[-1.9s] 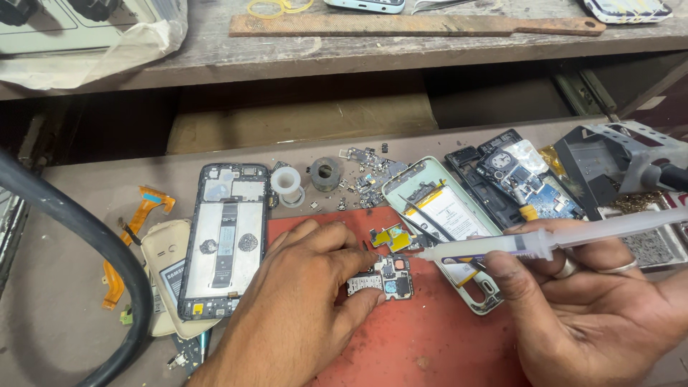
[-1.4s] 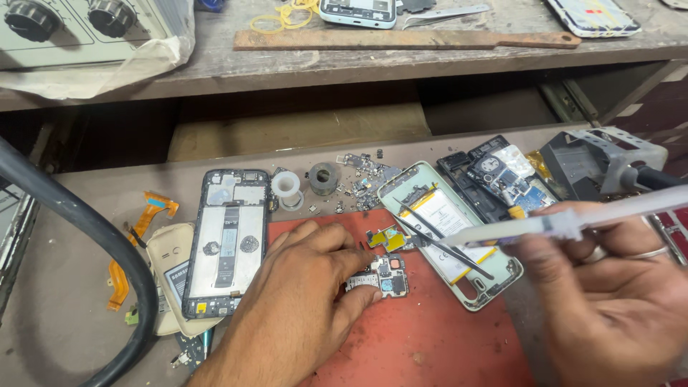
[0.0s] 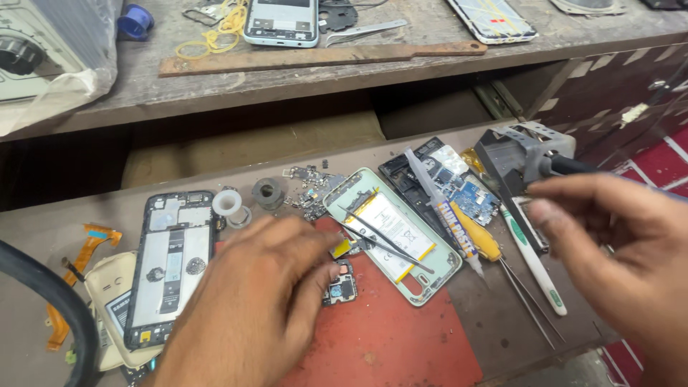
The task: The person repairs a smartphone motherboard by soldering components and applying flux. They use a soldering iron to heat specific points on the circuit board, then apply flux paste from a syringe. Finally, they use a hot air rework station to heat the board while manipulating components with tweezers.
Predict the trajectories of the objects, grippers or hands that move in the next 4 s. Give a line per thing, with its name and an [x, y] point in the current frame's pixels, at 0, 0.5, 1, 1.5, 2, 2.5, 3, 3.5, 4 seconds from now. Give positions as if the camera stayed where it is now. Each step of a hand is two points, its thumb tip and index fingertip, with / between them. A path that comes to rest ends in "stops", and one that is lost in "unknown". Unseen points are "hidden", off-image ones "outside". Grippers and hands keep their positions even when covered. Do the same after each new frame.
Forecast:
flux paste syringe: [442, 210] [442, 210] [442, 210] [442, 210] [442, 210] [439, 213] [468, 196] [429, 216] [420, 197]
black tweezers: [387, 242] [387, 242] [387, 242] [387, 242] [361, 233] [350, 245] [346, 247] [348, 250] [337, 247]
mint green phone housing with battery: [392, 236] [392, 236] [392, 236] [392, 236] [392, 236] [392, 236] [392, 236] [392, 236] [364, 240]
left hand: [322, 277]/[330, 246] [380, 346]/[388, 325] [357, 349]/[376, 309] [365, 278]/[394, 240] [408, 316]/[412, 301] [400, 324]/[392, 314] [388, 340]/[384, 317] [392, 339]/[386, 316] [394, 338]/[386, 310]
right hand: [536, 207]/[532, 186] [407, 272]/[416, 241] [412, 269]/[418, 254] [435, 292]/[453, 271] [478, 296]/[485, 275] [483, 284]/[488, 278] [541, 265]/[539, 260] [484, 282]/[495, 283] [439, 302]/[413, 270]

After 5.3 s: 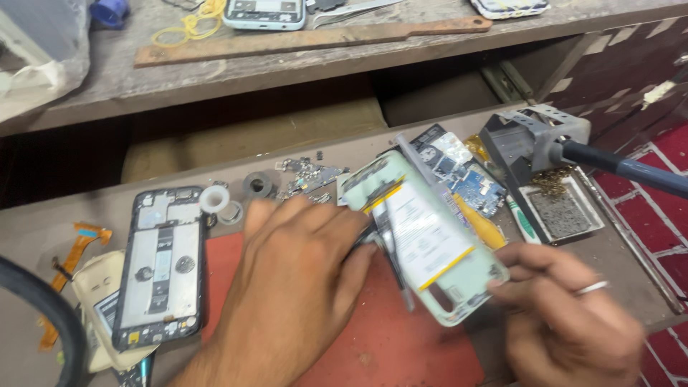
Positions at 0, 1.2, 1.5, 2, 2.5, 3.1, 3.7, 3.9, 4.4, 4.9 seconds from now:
black tweezers: [390, 253] [371, 242] [371, 242] [371, 242] [371, 242] [397, 208] [444, 231] stops
mint green phone housing with battery: [423, 235] [396, 235] [394, 231] [366, 228] stops
silver curved tweezers: [357, 11] [357, 11] [357, 11] [357, 11] [357, 11] [357, 11] [362, 5] outside outside [421, 103]
small narrow dark circuit board: [365, 233] hidden hidden hidden [374, 210] hidden hidden hidden [388, 213] [388, 213]
left hand: [362, 255]/[359, 235] [348, 249]/[351, 236] [347, 240]/[352, 222] [358, 224]/[360, 215] [342, 217]/[350, 213] [407, 232]/[383, 185] [417, 222]/[397, 188] [382, 181]/[363, 146] outside [350, 138]/[357, 114]
right hand: [523, 302]/[503, 291] [463, 292]/[454, 279] [459, 296]/[450, 277] [435, 284]/[445, 268] [480, 169]/[490, 136] [410, 26]/[417, 16] outside outside outside [423, 111]/[412, 102]

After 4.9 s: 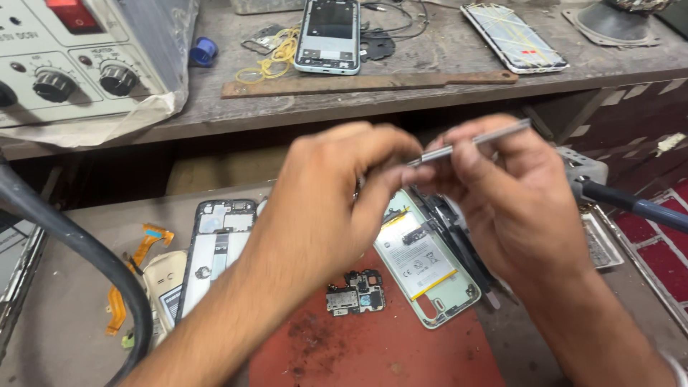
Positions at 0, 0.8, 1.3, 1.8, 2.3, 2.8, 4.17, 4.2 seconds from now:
silver curved tweezers: [464, 144] [375, 200] outside outside outside hidden [416, 165] [416, 162]
black hot air gun with hose: hidden outside outside outside outside outside [349, 118] [348, 116]
left hand: [406, 167]/[412, 150] [311, 198]/[311, 165] outside outside outside outside [369, 184]/[276, 35] [368, 181]/[279, 35]
right hand: [463, 150]/[454, 142] [376, 220]/[373, 197] outside outside outside outside [352, 168]/[334, 136] [353, 167]/[334, 137]

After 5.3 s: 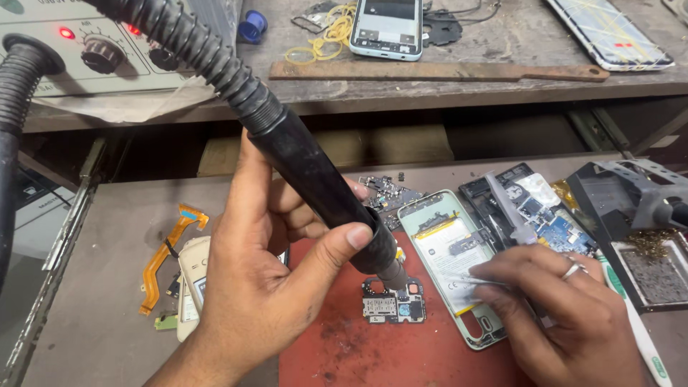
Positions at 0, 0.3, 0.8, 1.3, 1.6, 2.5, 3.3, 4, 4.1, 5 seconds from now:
silver curved tweezers: [482, 281] [455, 291] [445, 296] stops
black hot air gun with hose: [328, 193] [331, 199] [336, 204] [329, 203] [330, 206] [335, 212] [332, 209] [337, 211] stops
left hand: [357, 228]/[268, 100] [358, 237]/[278, 115] [368, 248]/[278, 115] [364, 250]/[271, 117] [366, 251]/[282, 120] [374, 253]/[282, 123] [369, 250]/[277, 125] [375, 254]/[284, 123] stops
right hand: [489, 294]/[485, 276] [468, 303]/[467, 284] [463, 308]/[460, 290] [463, 309]/[461, 286] [464, 310]/[463, 290] [459, 311]/[458, 292] stops

